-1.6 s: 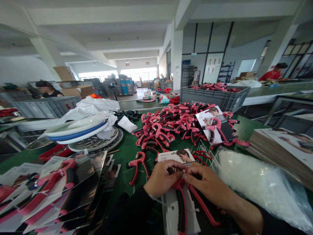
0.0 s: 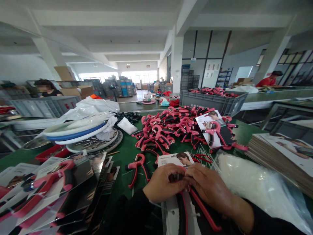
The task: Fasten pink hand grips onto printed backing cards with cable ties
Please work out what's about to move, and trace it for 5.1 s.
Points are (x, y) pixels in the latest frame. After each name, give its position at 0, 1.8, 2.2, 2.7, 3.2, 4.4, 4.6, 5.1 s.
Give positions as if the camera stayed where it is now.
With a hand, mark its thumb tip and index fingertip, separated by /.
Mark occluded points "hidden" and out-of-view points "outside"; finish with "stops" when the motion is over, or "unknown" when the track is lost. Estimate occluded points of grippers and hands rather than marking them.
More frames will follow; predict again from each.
pink and black hand grip: (187, 195) (186, 205) (187, 209) (189, 209) (187, 211) (181, 208) stops
printed backing card: (191, 208) (190, 202) (188, 207) (189, 208) (188, 219) (185, 214) stops
white cable tie: hidden (188, 205) (190, 213) (188, 212) stops
white cable tie: (170, 211) (170, 211) hidden hidden hidden (182, 232) stops
left hand: (188, 181)/(188, 178) (190, 206)/(194, 192) (195, 209)/(191, 182) (193, 214)/(194, 186) (168, 189)/(166, 180) outside/(173, 228) outside/(174, 230) outside/(173, 231)
right hand: (189, 175)/(184, 179) (198, 233)/outside outside outside outside outside outside outside

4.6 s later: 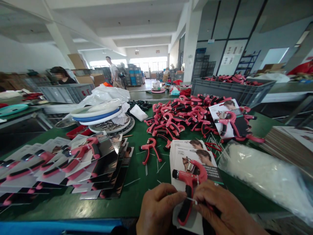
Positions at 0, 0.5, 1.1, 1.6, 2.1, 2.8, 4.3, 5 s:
pink and black hand grip: (192, 181) (192, 181) (193, 181) (194, 181) (197, 181) (200, 181) (206, 186) (199, 183)
printed backing card: (196, 185) (196, 185) (197, 184) (197, 187) (201, 189) (200, 189) (208, 189) (210, 194)
white cable tie: (191, 200) (192, 200) (193, 202) (200, 208) (201, 215) hidden (216, 229) (194, 224)
left hand: (181, 203)/(186, 195) (180, 201)/(186, 195) (185, 203)/(193, 198) (201, 211)/(201, 206) (191, 216)/(203, 201) (200, 213)/(204, 212) (200, 226)/(208, 218) (177, 201)/(194, 196)
right hand: (195, 204)/(197, 211) (195, 202)/(197, 210) (193, 202)/(195, 209) (212, 213)/(200, 210) (226, 221)/(212, 224) (216, 200)/(210, 209) (229, 226)/(222, 229) (234, 229)/(221, 225)

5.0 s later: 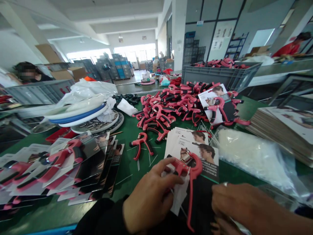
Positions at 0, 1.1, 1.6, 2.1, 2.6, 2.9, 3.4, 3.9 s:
pink and black hand grip: (188, 173) (185, 165) stops
printed backing card: (198, 183) (187, 167) (187, 173) (189, 173) (189, 173) (189, 172) (188, 173) (190, 171)
white cable tie: (189, 172) (187, 165) hidden hidden hidden hidden hidden hidden
white cable tie: (184, 212) (175, 182) hidden hidden hidden hidden hidden hidden
left hand: (167, 194)/(183, 187) (172, 187)/(175, 179) (181, 197)/(187, 184) (184, 193)/(193, 190) (184, 202)/(192, 185) (186, 199)/(193, 185) (189, 202)/(195, 185) (190, 201)/(195, 184)
right hand: (220, 213)/(208, 211) (195, 216)/(185, 192) (194, 192)/(186, 182) (205, 194)/(192, 184) (206, 192)/(192, 182) (205, 192)/(193, 181) (206, 188)/(195, 184) (203, 190)/(192, 179)

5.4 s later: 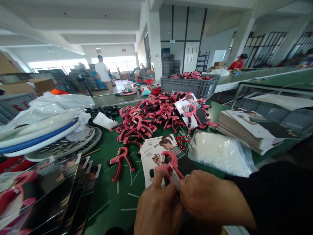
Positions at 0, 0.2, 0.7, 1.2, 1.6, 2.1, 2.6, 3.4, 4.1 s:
pink and black hand grip: (168, 170) (162, 169) (163, 170) (163, 169) (164, 166) (162, 169) (160, 171) (160, 171) (159, 174)
printed backing card: (171, 176) (167, 177) (171, 184) (175, 180) (175, 179) (172, 181) (171, 184) (170, 182) (168, 184)
red-handled scissors: (182, 142) (182, 142) (179, 141) (194, 145) (190, 125) (188, 127) (195, 185) (186, 176) (178, 190)
white cable tie: (171, 171) (171, 171) (171, 171) hidden hidden hidden (157, 177) (149, 181) hidden
left hand: (175, 197)/(176, 200) (164, 197)/(170, 194) (156, 203)/(161, 185) (165, 191)/(170, 180) (163, 184)/(166, 171) (161, 187)/(164, 181) (159, 190)/(165, 194) (155, 196)/(161, 192) (149, 204)/(151, 196)
right hand: (184, 200)/(189, 202) (180, 198)/(181, 197) (175, 147)/(175, 143) (187, 147)/(184, 142) (183, 127)/(191, 111) (181, 134)/(181, 119) (185, 197)/(188, 187) (173, 194)/(183, 185) (182, 226)/(173, 195)

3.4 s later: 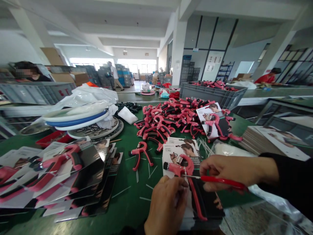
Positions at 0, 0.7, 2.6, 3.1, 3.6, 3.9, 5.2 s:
pink and black hand grip: (184, 171) (183, 173) (162, 164) (51, 162) (50, 156) stops
printed backing card: (191, 185) (189, 186) (166, 172) (64, 168) (62, 163) stops
red-handled scissors: (215, 180) (207, 192) hidden (213, 162) (201, 151) (201, 148) (201, 148)
left hand: (181, 192)/(187, 190) (175, 198)/(176, 191) (137, 178)/(134, 173) (33, 172)/(22, 176) unknown
right hand: (205, 193)/(211, 189) (219, 222)/(201, 195) unknown

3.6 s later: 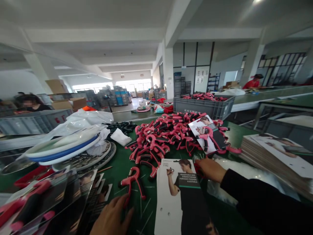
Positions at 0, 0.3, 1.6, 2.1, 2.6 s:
pink and black hand grip: (133, 181) (135, 180) hidden (163, 192) (132, 197)
white cable tie: hidden hidden (201, 153) (203, 179) (203, 192)
right hand: (197, 168)/(197, 165) (198, 157)/(197, 154) (209, 160)/(211, 163) (204, 190)/(206, 197) (207, 198)/(198, 184)

